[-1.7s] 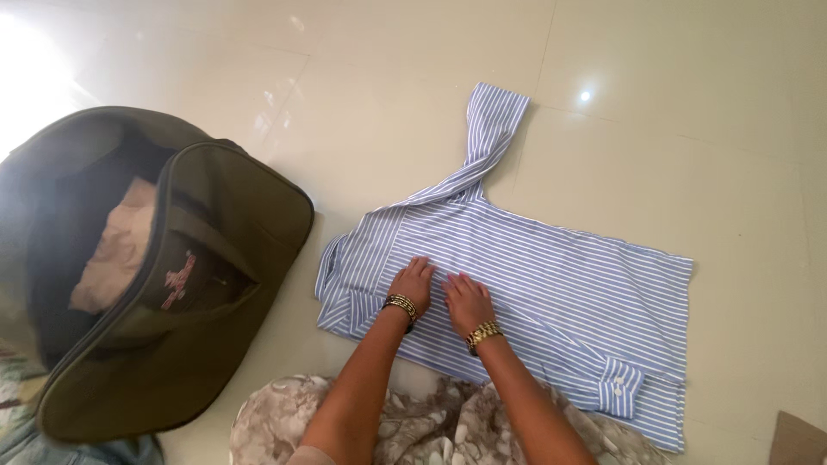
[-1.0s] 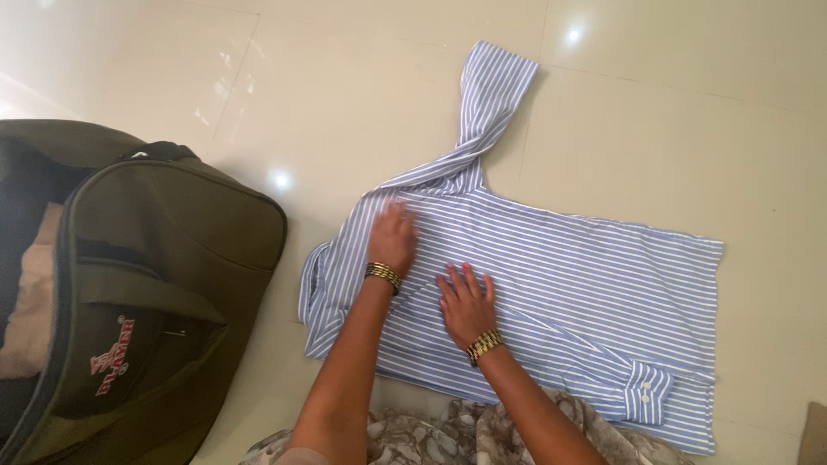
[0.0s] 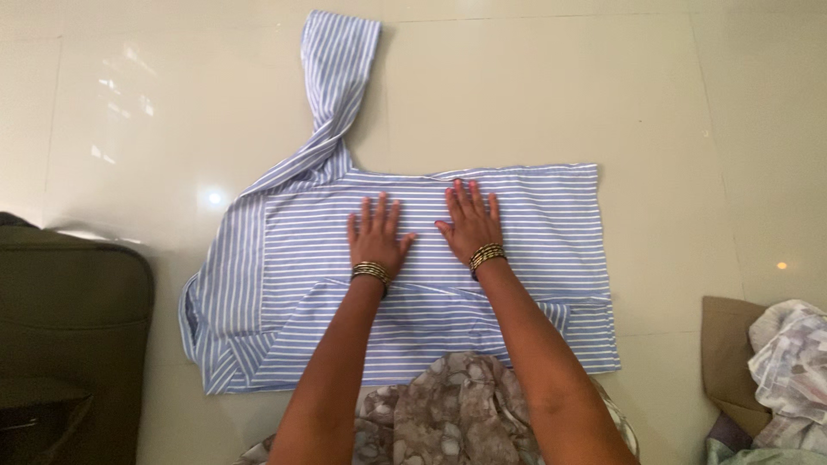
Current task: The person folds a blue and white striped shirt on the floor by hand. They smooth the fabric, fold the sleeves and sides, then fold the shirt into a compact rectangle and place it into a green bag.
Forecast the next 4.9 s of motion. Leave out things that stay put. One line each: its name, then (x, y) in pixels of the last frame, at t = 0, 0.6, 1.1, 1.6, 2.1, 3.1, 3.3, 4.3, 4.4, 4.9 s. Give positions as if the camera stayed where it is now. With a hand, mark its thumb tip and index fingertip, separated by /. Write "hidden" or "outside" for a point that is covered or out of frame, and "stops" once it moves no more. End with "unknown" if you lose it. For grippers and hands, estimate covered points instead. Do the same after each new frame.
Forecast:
blue and white striped shirt: (401, 271) (401, 271) (420, 271) (406, 272) (406, 272) (406, 272) (408, 268) (400, 312) (402, 315) (407, 308)
left hand: (413, 232)/(396, 201) (399, 208)/(390, 183) (381, 185)/(381, 185) (458, 220)/(446, 187) (442, 227)/(422, 198) (404, 203)/(395, 168) (356, 179)/(364, 162) (343, 283)/(342, 284) (343, 295)/(347, 291) (437, 276)/(438, 273)
right hand: (437, 220)/(448, 188) (546, 172)/(537, 165) (587, 169)/(591, 169) (449, 213)/(452, 185) (540, 216)/(546, 190) (562, 193)/(571, 173) (576, 170)/(568, 151) (600, 272)/(591, 266) (597, 273)/(589, 269) (510, 250)/(503, 249)

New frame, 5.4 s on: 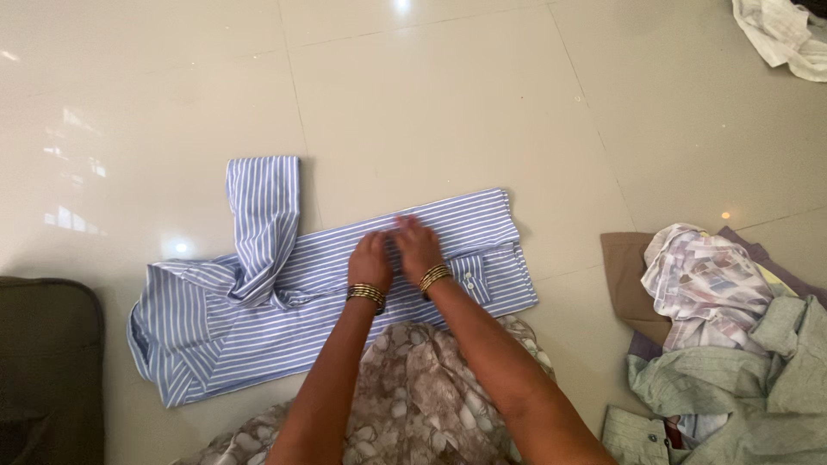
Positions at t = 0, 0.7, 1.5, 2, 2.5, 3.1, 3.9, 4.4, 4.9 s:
blue and white striped shirt: (331, 294) (324, 296) (344, 292) (344, 292) (344, 292) (357, 298) (342, 313) (338, 308) (351, 305)
left hand: (381, 245)/(383, 232) (389, 259)/(378, 228) (404, 258)/(388, 228) (323, 272)/(295, 262) (380, 265)/(357, 242) (325, 256)/(298, 234) (219, 309)/(206, 302) (169, 325)/(170, 323) (212, 282)/(209, 279)
right hand: (397, 239)/(399, 221) (392, 232)/(388, 211) (408, 238)/(420, 209) (409, 247)/(421, 218) (403, 245)/(411, 217) (412, 255)/(431, 218) (423, 252)/(442, 217) (433, 252)/(452, 217) (431, 250)/(452, 214)

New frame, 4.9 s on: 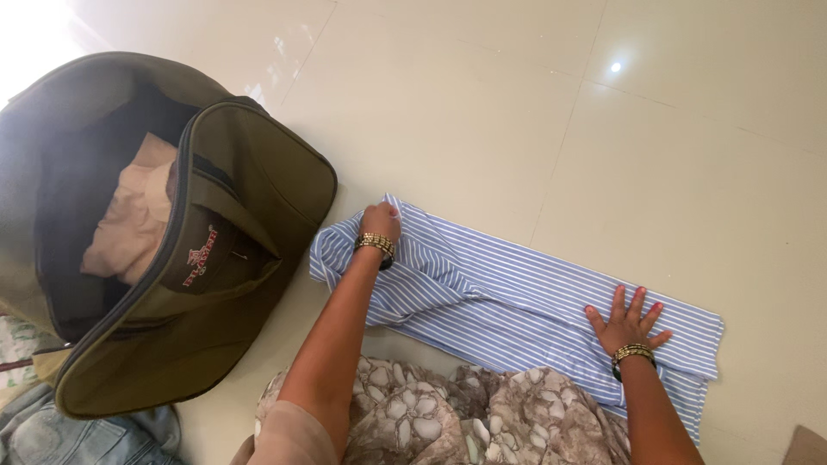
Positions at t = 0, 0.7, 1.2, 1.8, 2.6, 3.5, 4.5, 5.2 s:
blue and white striped shirt: (521, 313) (529, 308) (523, 310) (520, 303) (520, 303) (520, 303) (535, 316) (574, 376)
left hand: (395, 217)/(393, 212) (396, 221)/(387, 209) (429, 214)/(419, 195) (428, 230)/(431, 209) (491, 279)/(486, 246) (473, 283)/(467, 247) (338, 256)/(324, 250) (500, 314)/(499, 307)
right hand: (586, 307)/(621, 286) (610, 303)/(649, 289) (407, 242)/(412, 225) (437, 231)/(443, 216) (488, 270)/(495, 243) (669, 316)/(708, 318) (551, 353)/(558, 318) (592, 379)/(564, 334)

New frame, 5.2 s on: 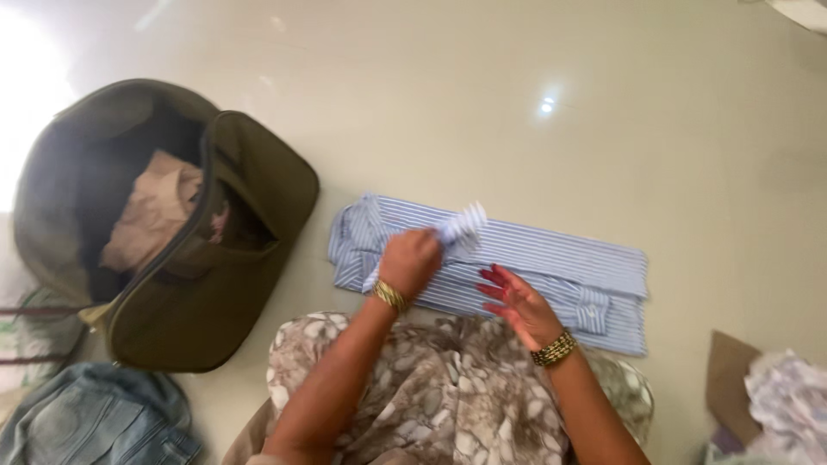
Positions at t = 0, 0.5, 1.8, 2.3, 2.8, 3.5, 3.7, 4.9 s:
blue and white striped shirt: (488, 271) (478, 263) (489, 262) (493, 257) (490, 242) stops
left hand: (439, 250)/(437, 243) (499, 326)/(483, 299) (494, 302)/(490, 295) (484, 243)/(480, 239) (498, 252)/(496, 247) (492, 253)/(489, 241) (489, 253)/(492, 242) (484, 251)/(490, 242)
right hand: (513, 290)/(495, 269) (508, 321)/(506, 295) (503, 296)/(501, 290) (547, 257)/(544, 252) (514, 255)/(514, 255) (500, 256)/(503, 251) (508, 247)/(510, 244) (505, 253)/(509, 250)

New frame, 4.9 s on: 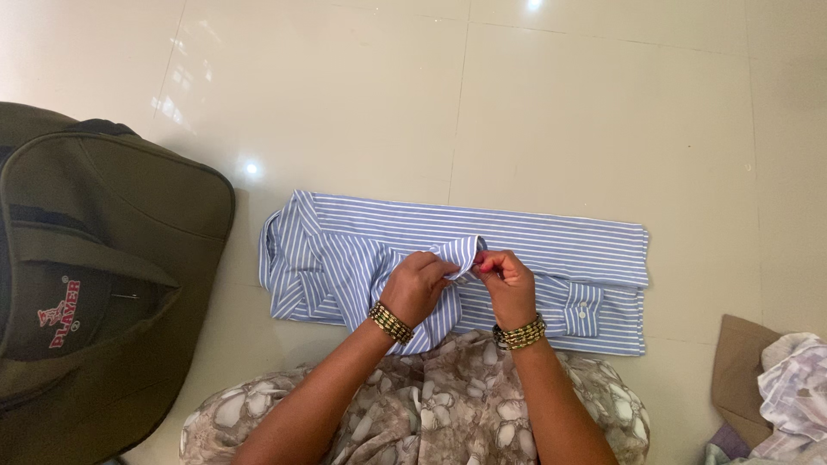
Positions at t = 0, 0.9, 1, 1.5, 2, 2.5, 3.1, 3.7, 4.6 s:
blue and white striped shirt: (452, 271) (452, 273) (453, 272) (456, 280) (443, 279) (439, 307) (433, 314) (453, 282) (450, 275)
left hand: (447, 279)/(453, 268) (446, 277)/(449, 264) (447, 278)/(452, 265) (465, 301)/(473, 288) (403, 245)/(399, 227) (397, 326)/(405, 268) (345, 273)/(359, 271) (346, 248)/(347, 242) (344, 200)/(338, 196)
right hand: (477, 267)/(481, 266) (467, 282)/(465, 270) (466, 274)/(466, 268) (501, 269)/(485, 262) (637, 311)/(636, 296) (783, 341)/(783, 341) outside (715, 293)/(704, 284) (612, 259)/(618, 258)

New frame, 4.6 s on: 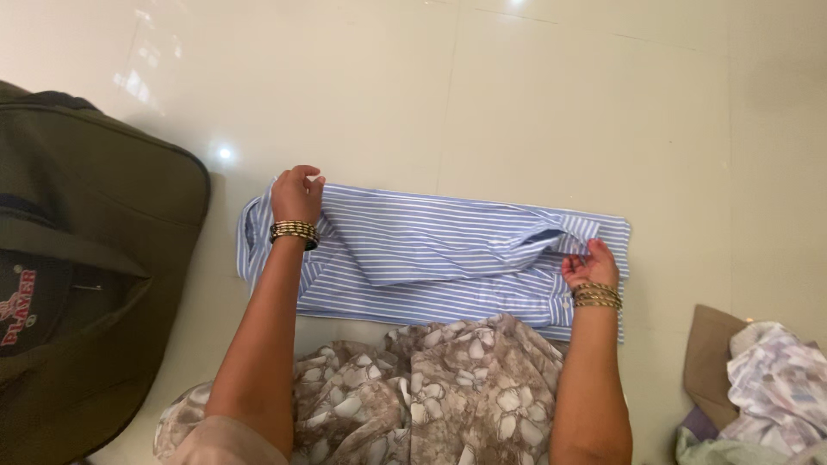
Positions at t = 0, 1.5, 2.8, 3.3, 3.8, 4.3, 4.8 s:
blue and white striped shirt: (433, 258) (444, 250) stops
left hand: (321, 178)/(314, 174) (357, 218)/(335, 187) (373, 208)/(359, 175) (384, 221)/(363, 188) (415, 256)/(413, 225) (368, 243)/(371, 240) (371, 243)/(377, 243)
right hand: (593, 240)/(598, 240) (484, 237)/(506, 212) (423, 205)/(447, 184) (478, 216)/(499, 193) (445, 267)/(461, 234) (559, 232)/(570, 229) (557, 229)/(564, 228)

